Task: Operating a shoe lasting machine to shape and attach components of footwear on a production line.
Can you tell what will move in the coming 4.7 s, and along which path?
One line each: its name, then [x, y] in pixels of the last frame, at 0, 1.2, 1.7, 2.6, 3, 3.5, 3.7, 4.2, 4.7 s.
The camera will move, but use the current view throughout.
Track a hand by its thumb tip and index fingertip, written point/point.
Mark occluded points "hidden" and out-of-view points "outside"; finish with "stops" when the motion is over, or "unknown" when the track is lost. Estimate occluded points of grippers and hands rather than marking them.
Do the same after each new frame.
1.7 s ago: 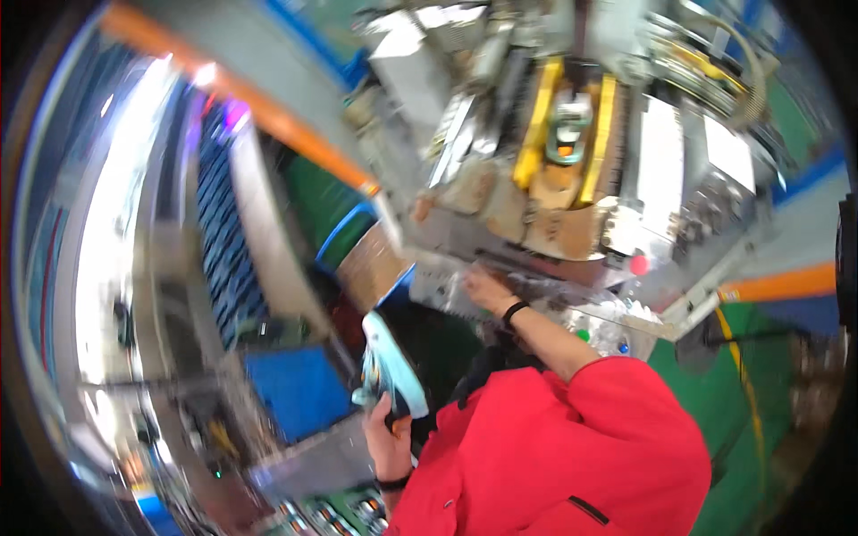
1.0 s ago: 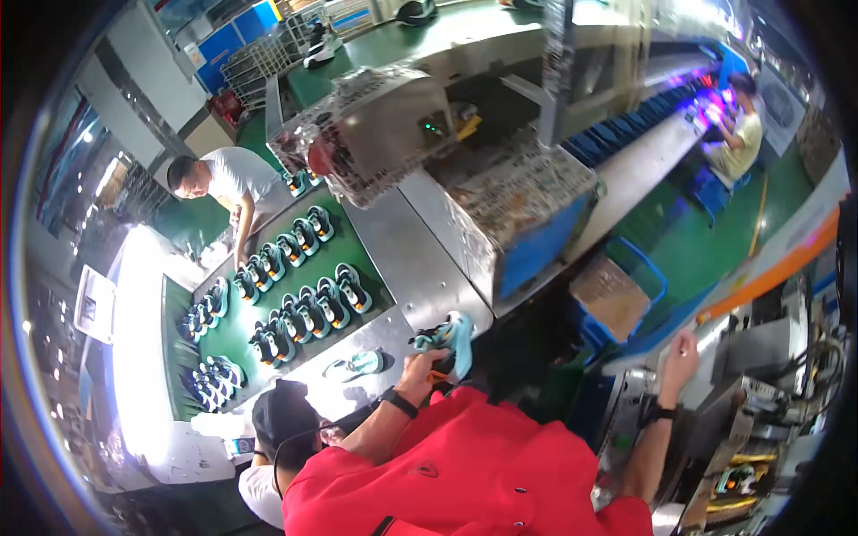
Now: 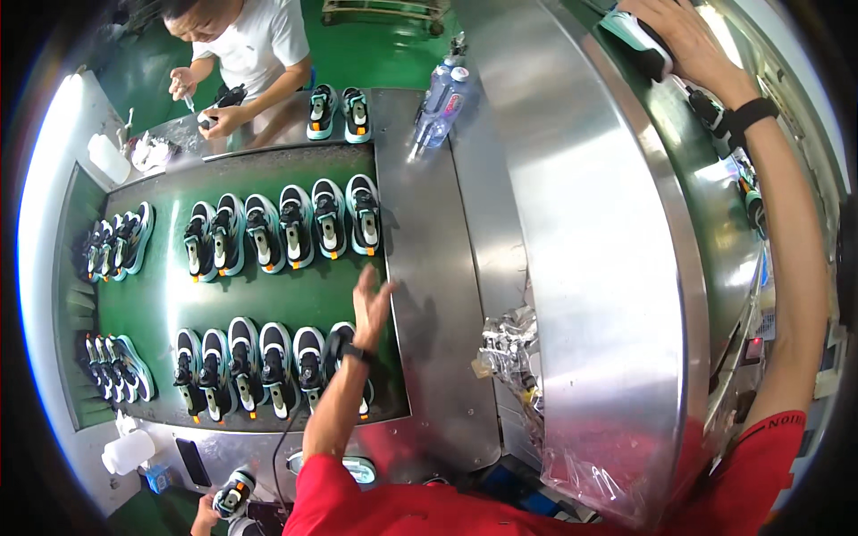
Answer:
black and mint sneaker: [637, 43] outside outside outside outside stops
left hand: [393, 283]/[375, 266] outside outside outside outside outside outside outside outside
right hand: [656, 51]/[632, 15] outside outside outside outside outside outside unknown

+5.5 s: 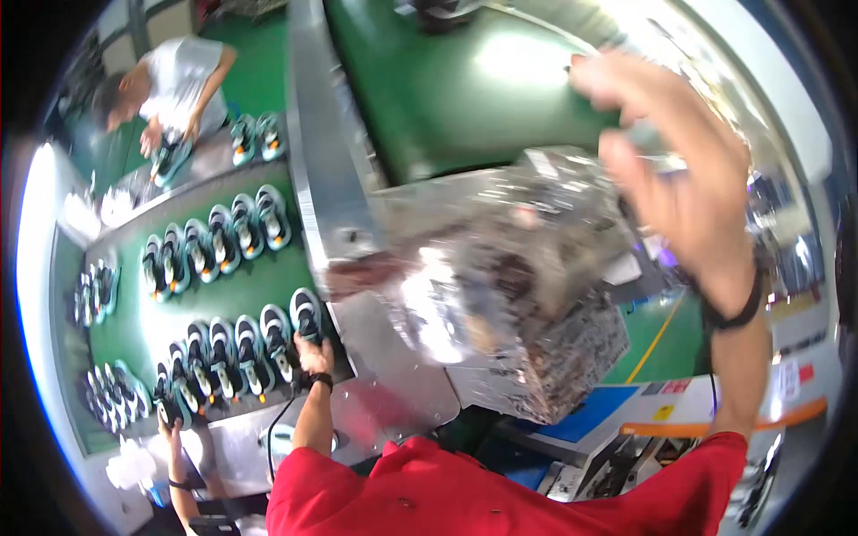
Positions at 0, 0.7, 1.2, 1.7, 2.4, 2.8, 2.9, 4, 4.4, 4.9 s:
black and mint sneaker: hidden outside [707, 417] outside outside outside [609, 535] outside hidden hidden
black and mint sneaker: hidden hidden outside outside [612, 530] outside [631, 522] [480, 471] [368, 361] [291, 218]
left hand: [323, 341]/[297, 331] [323, 339]/[292, 329] [591, 408]/[599, 411] [633, 530]/[634, 523] [604, 534]/[616, 522] [622, 535]/[621, 530] [627, 521]/[629, 510] [476, 475]/[471, 466] [368, 364]/[365, 357] [296, 228]/[288, 225]
right hand: [618, 132]/[600, 95] [518, 8]/outside [752, 377]/[754, 354] outside outside outside [617, 535]/outside [576, 481]/[579, 480] [689, 360]/[693, 355] [575, 60]/[566, 13]

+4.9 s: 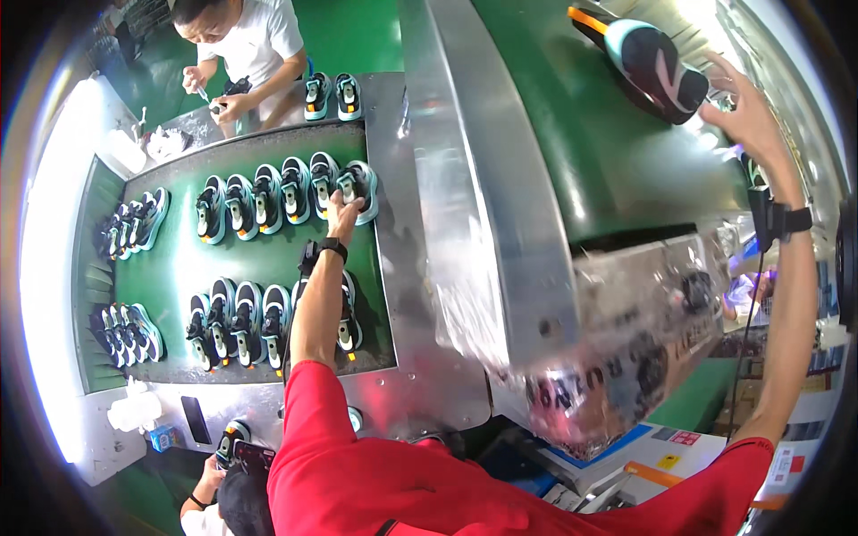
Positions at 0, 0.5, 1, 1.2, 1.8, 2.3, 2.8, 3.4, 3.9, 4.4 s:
black and mint sneaker: [357, 192] hidden hidden hidden hidden hidden hidden hidden hidden [336, 190]
black and mint sneaker: [646, 67] [643, 56] [729, 470] outside outside outside outside outside stops
black and mint sneaker: hidden hidden hidden hidden outside outside outside outside outside [484, 467]
left hand: [360, 202]/[352, 197] [459, 383]/[464, 376] [681, 432]/[687, 441] [660, 511]/[657, 512] outside outside outside [580, 531]/[577, 526] [545, 533]/[543, 533] [470, 471]/[467, 463]
right hand: [707, 112]/[704, 57] [662, 91]/[671, 65] [738, 455]/[761, 457] [671, 532]/outside outside outside outside [554, 533]/[556, 533] outside unknown

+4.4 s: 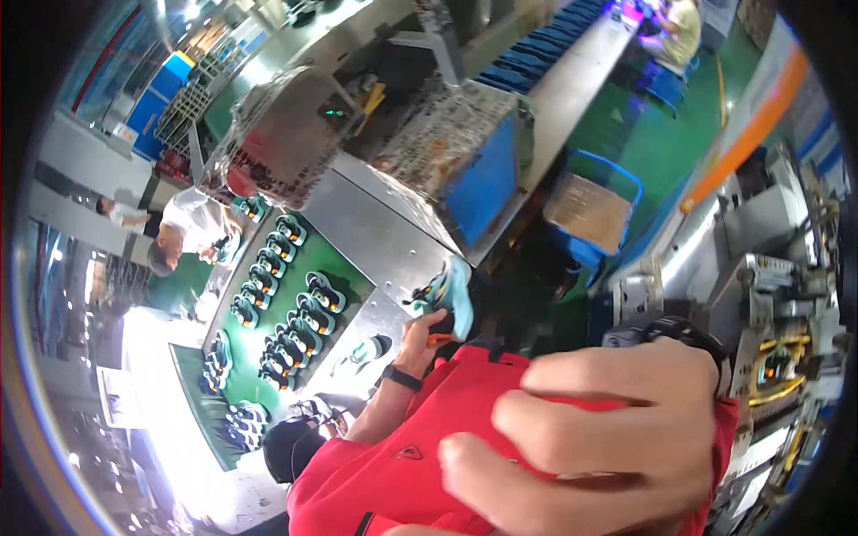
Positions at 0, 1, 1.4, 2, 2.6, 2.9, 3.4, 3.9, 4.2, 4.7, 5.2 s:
black and mint sneaker: [445, 297] [338, 286] [326, 287] stops
black and mint sneaker: hidden [337, 2] [308, 5] [503, 166] [736, 445] [697, 521] [764, 439] [760, 363] [766, 364] [766, 364] hidden
black and mint sneaker: hidden hidden hidden hidden [778, 388] [765, 360] [765, 379] [674, 265] [626, 287] [473, 315] [352, 281]
left hand: [443, 311]/[444, 309] [366, 295]/[347, 303] [358, 278]/[343, 282] [472, 137]/[549, 195] [758, 375]/[749, 368] [752, 373]/[759, 339] [748, 372]/[746, 372] [630, 277]/[630, 259] [589, 306]/[589, 295] [471, 330]/[473, 326] [363, 284]/[359, 285]
right hand: [496, 501]/[445, 527] outside [329, 7]/outside [576, 152]/[566, 93] [726, 454]/[733, 455] [687, 532]/outside [772, 443]/[765, 457] [764, 361]/[775, 372] [678, 328]/[681, 329] [654, 320]/[655, 315] outside

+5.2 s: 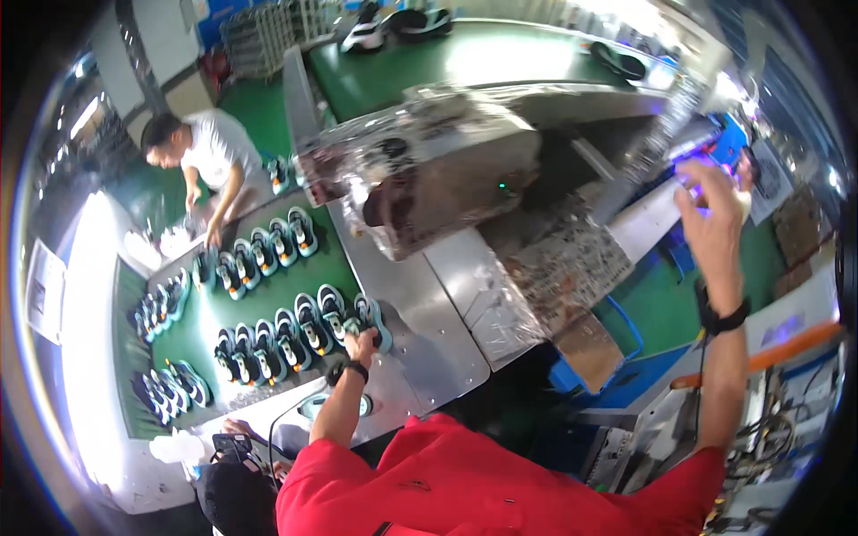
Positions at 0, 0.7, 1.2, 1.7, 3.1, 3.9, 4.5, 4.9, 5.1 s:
black and mint sneaker: hidden hidden hidden hidden [683, 521] [626, 439] [485, 418] [373, 322] [336, 263]
black and mint sneaker: [367, 324] [353, 304] [342, 307] stops
black and mint sneaker: [418, 23] [393, 20] [452, 18] [684, 275] outside [687, 513] [687, 513] hidden hidden
left hand: [376, 332]/[367, 328] [374, 324]/[358, 330] [380, 321]/[363, 315] [558, 239]/[600, 279] [675, 515]/[674, 514] [593, 451]/[595, 439] [469, 418]/[467, 416] [369, 333]/[365, 330] [337, 262]/[334, 269]
right hand: [685, 192]/[684, 170] [415, 18]/[415, 4] [484, 15]/[484, 11] [722, 217]/[714, 192] outside [648, 483]/[652, 483] [632, 440]/[633, 438] [689, 227]/[692, 210] [521, 33]/[485, 10]

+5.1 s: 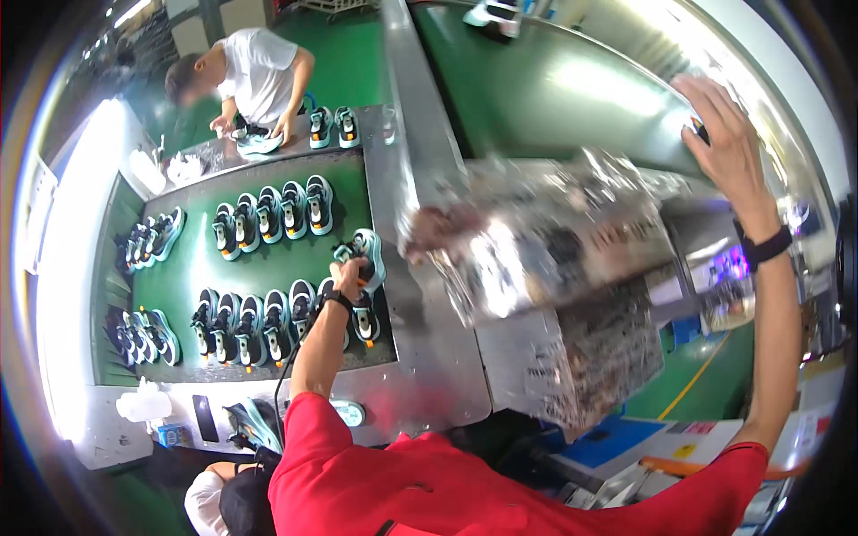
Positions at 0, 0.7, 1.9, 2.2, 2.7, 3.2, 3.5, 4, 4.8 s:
black and mint sneaker: [362, 260] [339, 206] stops
black and mint sneaker: hidden hidden outside outside outside outside [624, 520] outside [376, 261]
black and mint sneaker: [493, 17] [509, 21] outside outside outside outside outside outside hidden
left hand: [363, 257]/[356, 262] [430, 350]/[436, 346] outside outside outside outside/[628, 523] [588, 512]/[593, 493] [515, 521]/[510, 509] [381, 260]/[370, 261]
right hand: [698, 129]/[683, 87] [537, 32]/[537, 13] outside outside outside outside outside [557, 514]/[559, 512] [720, 207]/[731, 175]

